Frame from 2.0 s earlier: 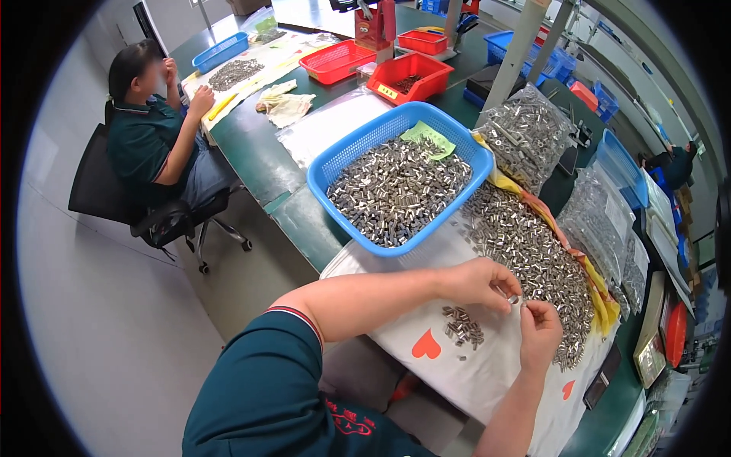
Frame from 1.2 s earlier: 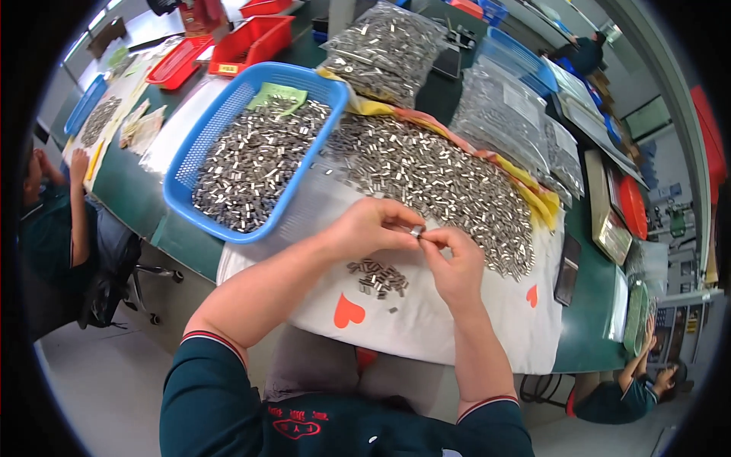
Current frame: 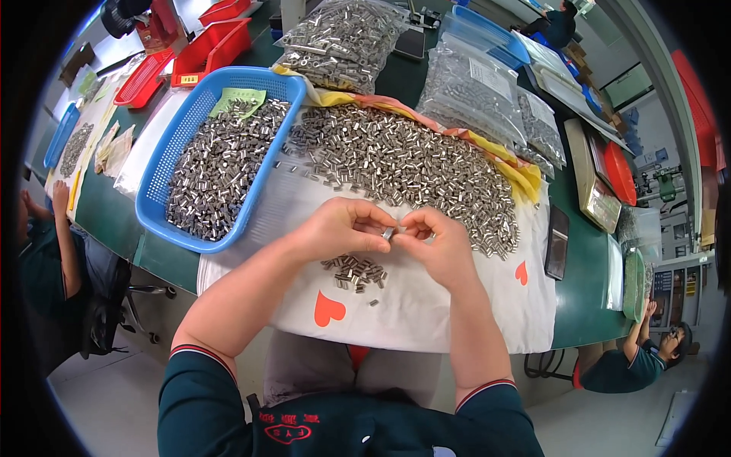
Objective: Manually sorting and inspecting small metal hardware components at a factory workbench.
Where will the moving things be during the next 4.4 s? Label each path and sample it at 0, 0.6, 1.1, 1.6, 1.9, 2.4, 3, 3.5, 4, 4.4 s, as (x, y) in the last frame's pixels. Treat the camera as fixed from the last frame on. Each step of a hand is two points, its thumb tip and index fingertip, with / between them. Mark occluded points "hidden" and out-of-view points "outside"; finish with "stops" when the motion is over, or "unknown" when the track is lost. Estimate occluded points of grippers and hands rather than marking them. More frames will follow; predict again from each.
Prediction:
silver metal ring gauge: (387, 234) (393, 246) (389, 218) (389, 225) (391, 247) (390, 263) (388, 221) (385, 232) (388, 228) (388, 222)
left hand: (386, 248)/(392, 227) (390, 261)/(398, 240) (384, 232)/(394, 208) (385, 238)/(394, 215) (388, 262)/(396, 241) (383, 276)/(396, 256) (385, 233)/(392, 211) (383, 246)/(391, 224) (387, 242)/(394, 222) (386, 233)/(391, 213)
right hand: (408, 228)/(411, 221) (412, 222)/(416, 216) (400, 231)/(399, 223) (400, 234)/(401, 225) (425, 214)/(428, 212) (419, 220)/(422, 217) (398, 232)/(399, 224) (401, 234)/(402, 224) (411, 220)/(413, 214) (398, 232)/(399, 225)

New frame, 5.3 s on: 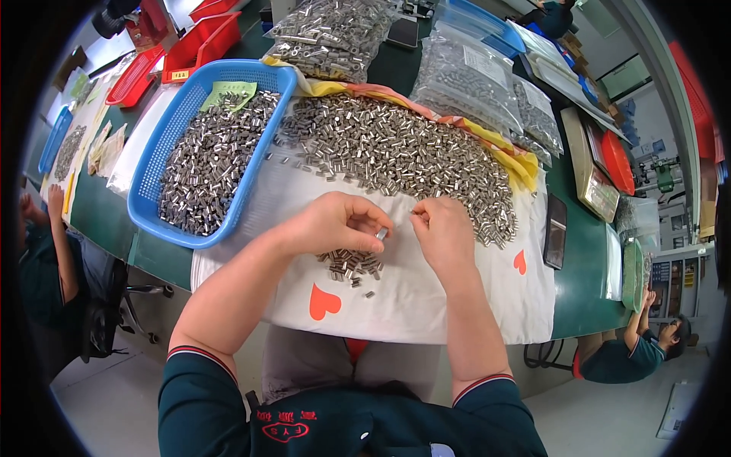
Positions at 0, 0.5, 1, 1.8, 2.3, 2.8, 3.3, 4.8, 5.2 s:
silver metal ring gauge: (382, 234) (382, 217) (379, 213) (381, 249) (379, 222) (378, 223) (378, 245) (378, 215) (380, 222)
left hand: (377, 249)/(387, 229) (381, 227)/(386, 207) (379, 226)/(385, 205) (375, 261)/(387, 241) (378, 236)/(387, 214) (374, 236)/(382, 213) (372, 258)/(385, 235) (376, 227)/(385, 205) (377, 236)/(387, 213)
right hand: (418, 216)/(422, 213) (393, 227)/(393, 220) (393, 227)/(395, 222) (428, 209)/(430, 207) (407, 219)/(407, 215) (391, 228)/(394, 223) (423, 223)/(426, 218) (390, 225)/(391, 218) (396, 229)/(396, 224)

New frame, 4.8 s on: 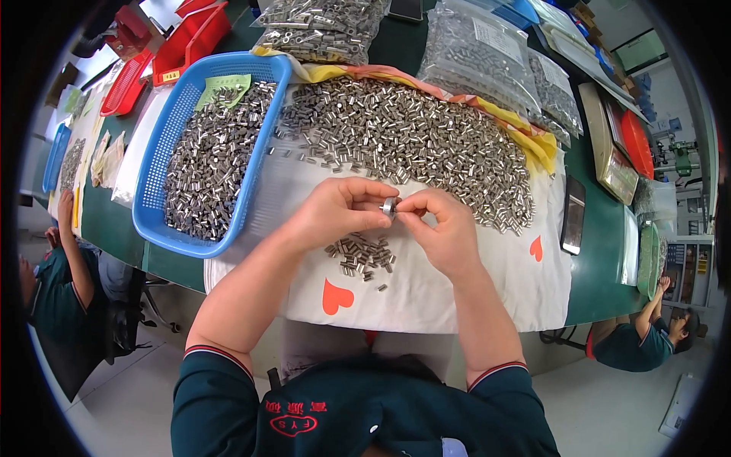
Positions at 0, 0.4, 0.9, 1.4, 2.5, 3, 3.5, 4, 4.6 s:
silver metal ring gauge: (388, 206) (390, 213) (391, 241) (393, 225) (392, 210) (387, 248) (391, 207) (394, 208) (396, 253)
left hand: (386, 220)/(395, 195) (387, 228)/(397, 203) (384, 263)/(400, 237) (386, 243)/(401, 217) (391, 225)/(397, 201) (382, 268)/(397, 241) (387, 226)/(398, 200) (389, 222)/(395, 197) (390, 270)/(403, 244)
right hand: (401, 217)/(401, 209) (407, 221)/(407, 216) (442, 200)/(444, 196) (442, 206)/(443, 202) (405, 220)/(409, 213) (439, 195)/(438, 190) (421, 210)/(421, 205) (405, 216)/(408, 212) (427, 190)/(432, 189)

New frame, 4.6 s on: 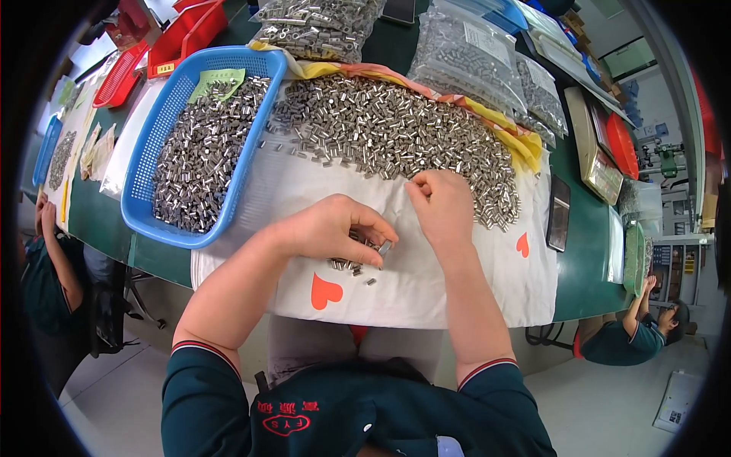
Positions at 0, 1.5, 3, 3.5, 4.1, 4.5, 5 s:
silver metal ring gauge: (385, 247) (383, 231) (380, 202) (383, 231) (384, 224) (378, 198) (379, 208)
left hand: (379, 263)/(392, 238) (375, 248)/(388, 224) (378, 216)/(383, 192) (375, 247)/(387, 224) (376, 240)/(389, 216) (375, 211)/(383, 186) (377, 220)/(384, 196)
right hand: (414, 186)/(420, 185) (426, 186)/(427, 180) (392, 211)/(393, 205) (409, 195)/(410, 185) (396, 196)/(394, 186) (391, 208)/(390, 202) (393, 214)/(395, 206)

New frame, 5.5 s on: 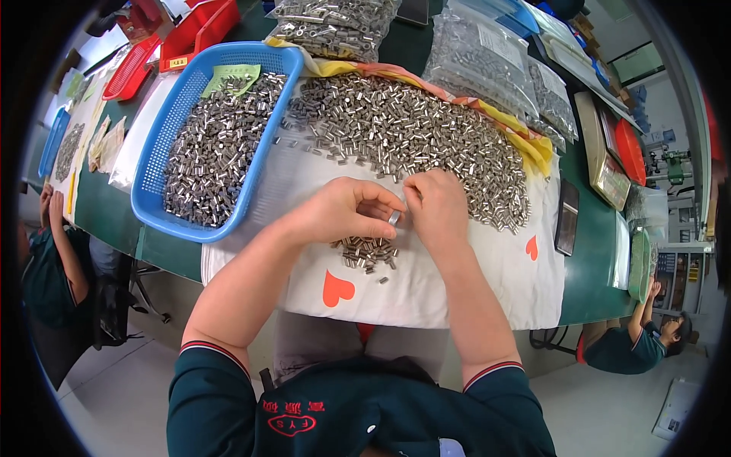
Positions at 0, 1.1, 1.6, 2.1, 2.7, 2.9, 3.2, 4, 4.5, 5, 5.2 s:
silver metal ring gauge: (394, 217) (392, 200) (400, 242) (397, 227) (363, 203) (367, 206) (377, 207) (391, 241) (389, 221) (388, 199) (388, 199)
small metal cylinder: hidden hidden hidden hidden hidden hidden hidden hidden (435, 188) (397, 205) (395, 204)
left hand: (390, 236)/(400, 213) (388, 215)/(395, 191) (391, 260)/(405, 235) (392, 244)/(401, 221) (361, 217)/(369, 189) (365, 220)/(373, 195) (373, 220)/(382, 196) (384, 258)/(397, 234) (384, 237)/(397, 215) (385, 210)/(392, 189) (385, 213)/(393, 190)
right hand: (412, 188)/(413, 184) (404, 212)/(405, 206) (397, 182)/(401, 179) (407, 197)/(407, 191) (381, 215)/(379, 209) (387, 215)/(387, 210) (395, 220)/(398, 217) (450, 212)/(451, 204) (440, 197)/(443, 192) (401, 212)/(398, 201) (403, 210)/(401, 203)

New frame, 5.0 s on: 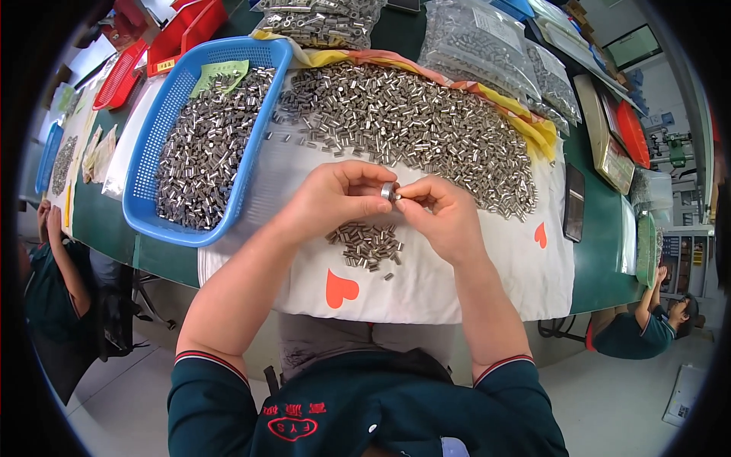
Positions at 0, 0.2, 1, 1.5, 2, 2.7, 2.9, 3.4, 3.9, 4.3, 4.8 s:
silver metal ring gauge: (388, 191) (388, 191) (388, 208) (392, 218) (389, 199) (395, 230) (394, 223) (391, 201) (390, 201) (396, 223) (392, 210)
left hand: (385, 203)/(391, 180) (385, 205)/(392, 181) (388, 225)/(395, 197) (389, 236)/(400, 211) (386, 213)/(394, 187) (386, 245)/(398, 222) (386, 242)/(398, 217) (387, 217)/(395, 193) (390, 216)/(394, 192) (386, 241)/(398, 217) (385, 227)/(397, 202)
right hand: (402, 204)/(398, 193) (405, 202)/(402, 195) (403, 213)/(405, 204) (447, 190)/(447, 187) (404, 209)/(404, 201) (445, 183)/(446, 179) (447, 185)/(449, 185) (415, 207)/(418, 200) (402, 212)/(405, 205) (439, 188)/(441, 181) (434, 186)/(437, 183)

